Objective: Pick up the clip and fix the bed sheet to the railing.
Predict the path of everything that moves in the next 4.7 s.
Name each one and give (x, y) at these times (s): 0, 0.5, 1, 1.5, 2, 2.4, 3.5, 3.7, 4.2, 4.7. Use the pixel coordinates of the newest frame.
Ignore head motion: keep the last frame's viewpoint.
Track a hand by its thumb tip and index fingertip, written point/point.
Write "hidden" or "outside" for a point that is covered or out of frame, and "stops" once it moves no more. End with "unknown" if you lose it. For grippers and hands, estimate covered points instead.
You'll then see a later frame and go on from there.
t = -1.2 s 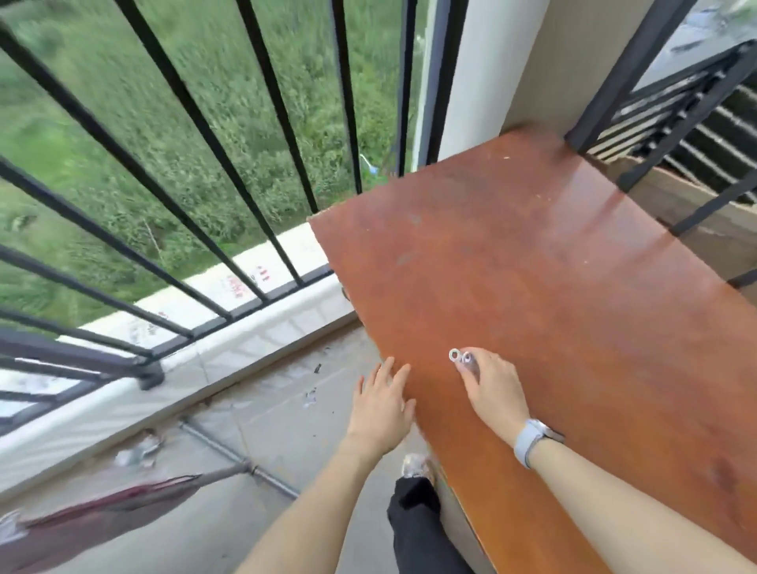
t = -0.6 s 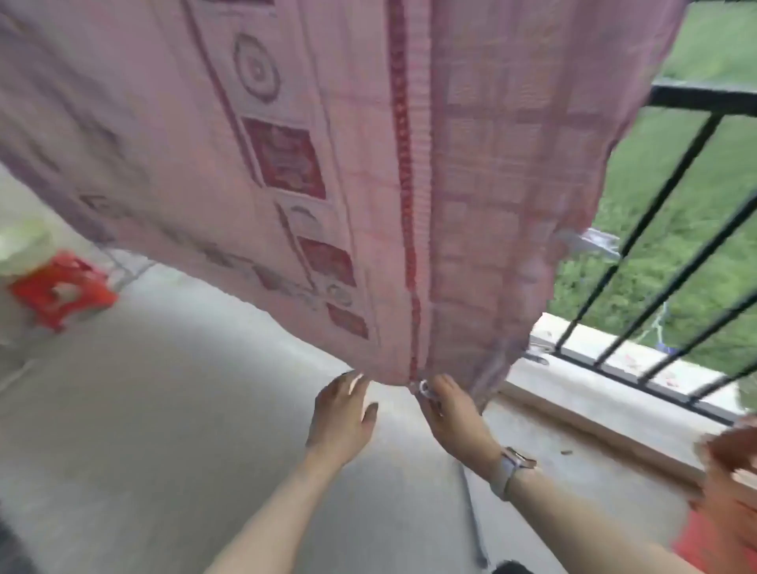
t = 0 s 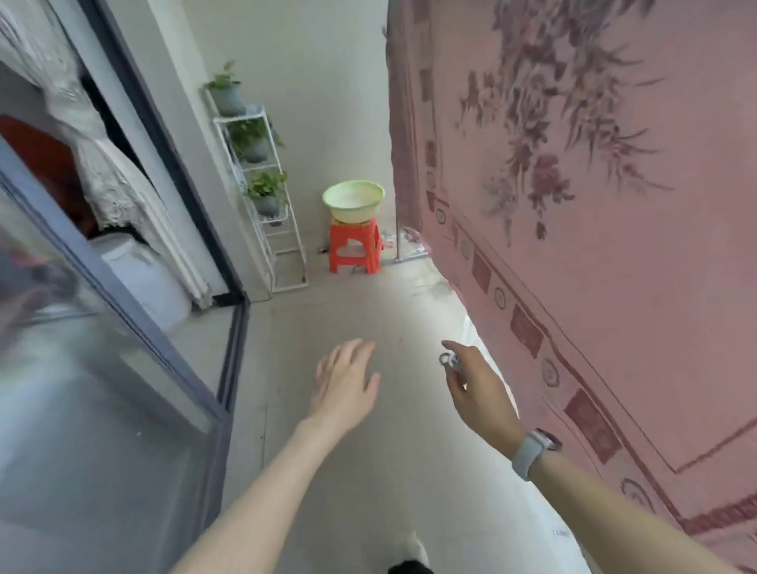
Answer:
small gray clip: (452, 363) (364, 187) (367, 130) (388, 112) (395, 112) (395, 118) (385, 101) (386, 100) (387, 110) (390, 115)
pink patterned bed sheet: (591, 237) (591, 237) (591, 237) (591, 237) (591, 237) (424, 90) stops
left hand: (374, 365)/(370, 335) (320, 198)/(317, 185) (334, 145)/(335, 137) (366, 121)/(367, 117) (384, 119)/(390, 118) (394, 116)/(400, 114) (392, 126)/(391, 123) stops
right hand: (449, 363)/(443, 339) (362, 184)/(362, 175) (363, 127)/(365, 127) (384, 111)/(387, 115) (386, 107)/(395, 117) (395, 118)/(394, 118) (381, 99)/(385, 101) (381, 100)/(388, 100) (386, 106)/(392, 107) (384, 113)/(393, 113)

